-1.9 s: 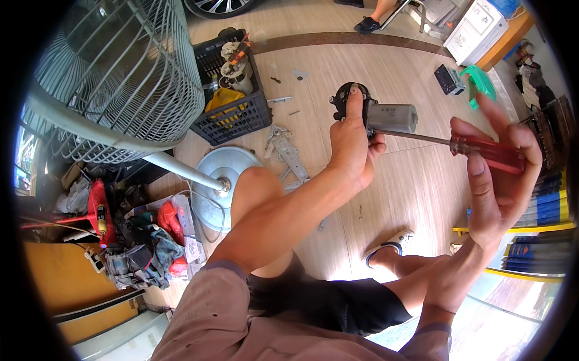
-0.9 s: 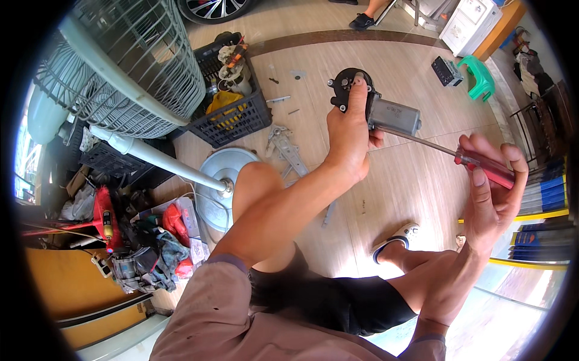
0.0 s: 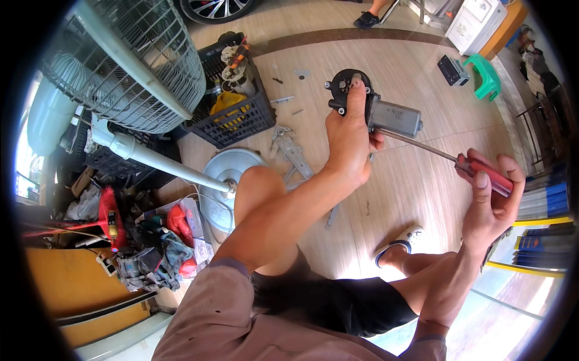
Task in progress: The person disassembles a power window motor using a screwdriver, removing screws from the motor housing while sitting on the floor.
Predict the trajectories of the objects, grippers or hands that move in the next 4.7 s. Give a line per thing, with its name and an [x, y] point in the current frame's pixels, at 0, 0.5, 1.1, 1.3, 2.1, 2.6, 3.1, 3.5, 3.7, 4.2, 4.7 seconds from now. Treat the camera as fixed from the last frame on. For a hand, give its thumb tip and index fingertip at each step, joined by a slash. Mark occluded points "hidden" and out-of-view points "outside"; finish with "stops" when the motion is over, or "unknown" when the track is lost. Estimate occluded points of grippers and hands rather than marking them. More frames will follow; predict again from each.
black and silver power window motor: [374, 106] [379, 112] [359, 109] [358, 106] [372, 115] [367, 98] [362, 96] [360, 98] [362, 95] [361, 100] [359, 102]
red-handled screwdriver: [451, 158] [453, 157] [431, 155] [436, 156] [440, 156] [440, 151] [424, 163] [408, 174] [401, 179] [396, 176] [386, 182]
left hand: [357, 80]/[370, 108] [366, 84]/[376, 111] [346, 82]/[356, 105] [343, 80]/[354, 104] [360, 89]/[372, 113] [350, 69]/[364, 96] [351, 64]/[358, 89] [359, 66]/[359, 86] [365, 65]/[362, 84] [367, 71]/[362, 86] [363, 76]/[359, 89]
right hand: [483, 181]/[499, 153] [490, 170]/[506, 142] [450, 165]/[469, 155] [458, 168]/[475, 152] [466, 165]/[475, 154] [465, 172]/[477, 159] [445, 182]/[449, 174] [415, 198]/[430, 177] [426, 189]/[404, 202] [402, 194]/[414, 182] [392, 200]/[394, 189]

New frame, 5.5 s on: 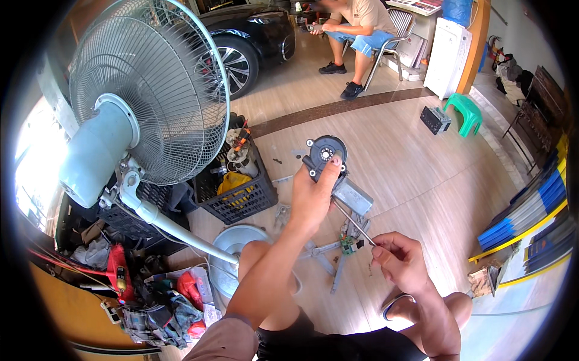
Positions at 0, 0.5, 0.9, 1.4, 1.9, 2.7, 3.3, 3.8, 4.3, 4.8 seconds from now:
left hand: [337, 155]/[337, 164] [338, 153]/[338, 167] [332, 152]/[334, 165] [333, 153]/[333, 166] [336, 156]/[335, 169] [334, 156]/[334, 170] [337, 160]/[337, 174] [337, 155]/[338, 172] [342, 158]/[343, 177] [332, 156]/[338, 180]
right hand: [377, 247]/[372, 242] [373, 252]/[376, 236] [374, 251]/[376, 235] [375, 249]/[373, 233] [373, 252]/[372, 234] [369, 251]/[373, 234] [375, 256]/[369, 238] [381, 243]/[372, 237] [384, 249]/[382, 236] [381, 243]/[370, 241]

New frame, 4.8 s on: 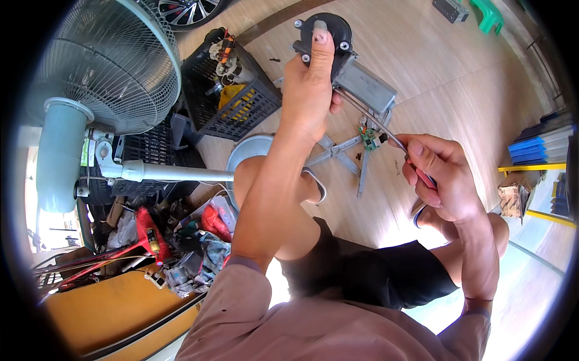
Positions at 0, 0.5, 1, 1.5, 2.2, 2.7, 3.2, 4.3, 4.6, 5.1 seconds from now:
red-handled screwdriver: [395, 141] [395, 134] [392, 147] [386, 140] [390, 140] [433, 121] [430, 120] [431, 116] [422, 120] [417, 119]
left hand: [324, 29]/[343, 61] [327, 31]/[340, 61] [321, 26]/[338, 59] [326, 34]/[338, 64] [333, 35]/[338, 59] [325, 31]/[347, 68] [322, 27]/[349, 59] [336, 30]/[346, 64] [348, 36]/[350, 60] [335, 35]/[341, 56]
right hand: [413, 147]/[398, 142] [410, 155]/[411, 137] [415, 141]/[396, 159] [400, 158]/[396, 132] [403, 153]/[399, 144] [447, 142]/[444, 122] [446, 146]/[443, 122] [452, 149]/[450, 121] [446, 153]/[442, 125] [428, 143]/[427, 123]

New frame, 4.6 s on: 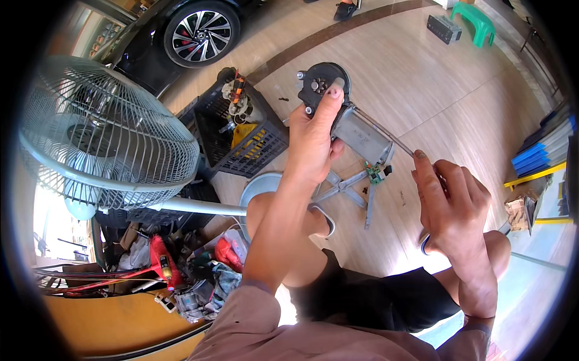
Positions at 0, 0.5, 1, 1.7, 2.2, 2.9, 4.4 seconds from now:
black and silver power window motor: [342, 116] [334, 113] [336, 122] [335, 103] [326, 98] [326, 102] [351, 117]
red-handled screwdriver: [408, 152] [403, 152] [402, 156] [407, 137] [398, 167] [394, 160] [396, 171]
left hand: [336, 84]/[341, 104] [325, 84]/[332, 102] [334, 96]/[336, 107] [317, 76]/[333, 98] [301, 73]/[321, 90] [305, 73]/[322, 86] [341, 91]/[351, 108]
right hand: [434, 180]/[425, 154] [414, 173]/[411, 154] [418, 174]/[413, 155] [418, 149]/[417, 139] [407, 175]/[408, 164] [402, 172]/[404, 159] [406, 186]/[405, 170]

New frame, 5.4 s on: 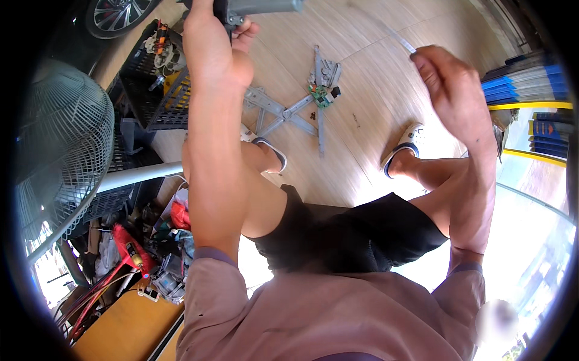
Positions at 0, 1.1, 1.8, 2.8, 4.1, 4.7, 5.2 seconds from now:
black and silver power window motor: [237, 6] [332, 25] [345, 27] [406, 8] [397, 15] [370, 29] [405, 28]
red-handled screwdriver: [409, 48] [382, 41] [396, 40] [453, 33] [437, 29] [414, 38] [433, 60]
left hand: outside outside/[338, 0] outside/[343, 14] [451, 338]/[466, 331] [446, 214]/[452, 201] [398, 188]/[399, 176] [432, 150]/[421, 146]
right hand: [414, 60]/[415, 55] [372, 49]/[353, 53] [370, 61]/[367, 55] [435, 31]/[428, 39] [426, 26]/[420, 44] [404, 31]/[404, 58] [447, 37]/[433, 54]

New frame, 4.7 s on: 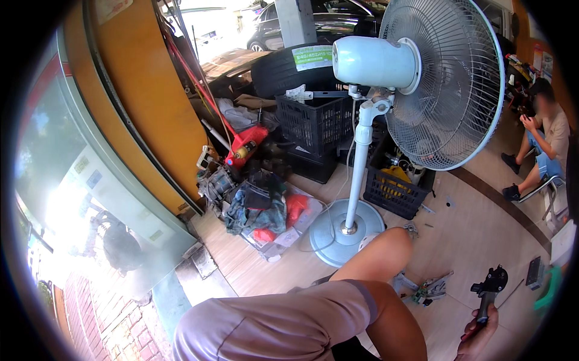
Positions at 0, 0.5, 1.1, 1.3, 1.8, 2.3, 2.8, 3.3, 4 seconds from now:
black and silver power window motor: [489, 290] [498, 301] [494, 296] [488, 292] [488, 269] [494, 257] [495, 253] [492, 261] [492, 263]
red-handled screwdriver: [495, 310] [490, 324] [482, 316] [480, 312] [481, 289] [488, 277] [491, 283] [504, 296] [495, 294]
left hand: [438, 342]/[436, 344] [466, 338]/[458, 339] [508, 282]/[493, 314] [510, 283]/[500, 304] [502, 266]/[497, 275] [499, 256]/[497, 263] [500, 251]/[499, 260] [497, 264]/[494, 270] [497, 268]/[494, 274]
right hand: [496, 303]/[482, 314] [505, 318]/[492, 321] [499, 300]/[487, 304] [495, 299]/[484, 302] [486, 273]/[471, 280] [477, 272]/[470, 274] [482, 279]/[479, 277] [505, 291]/[493, 293] [493, 288]/[489, 293]

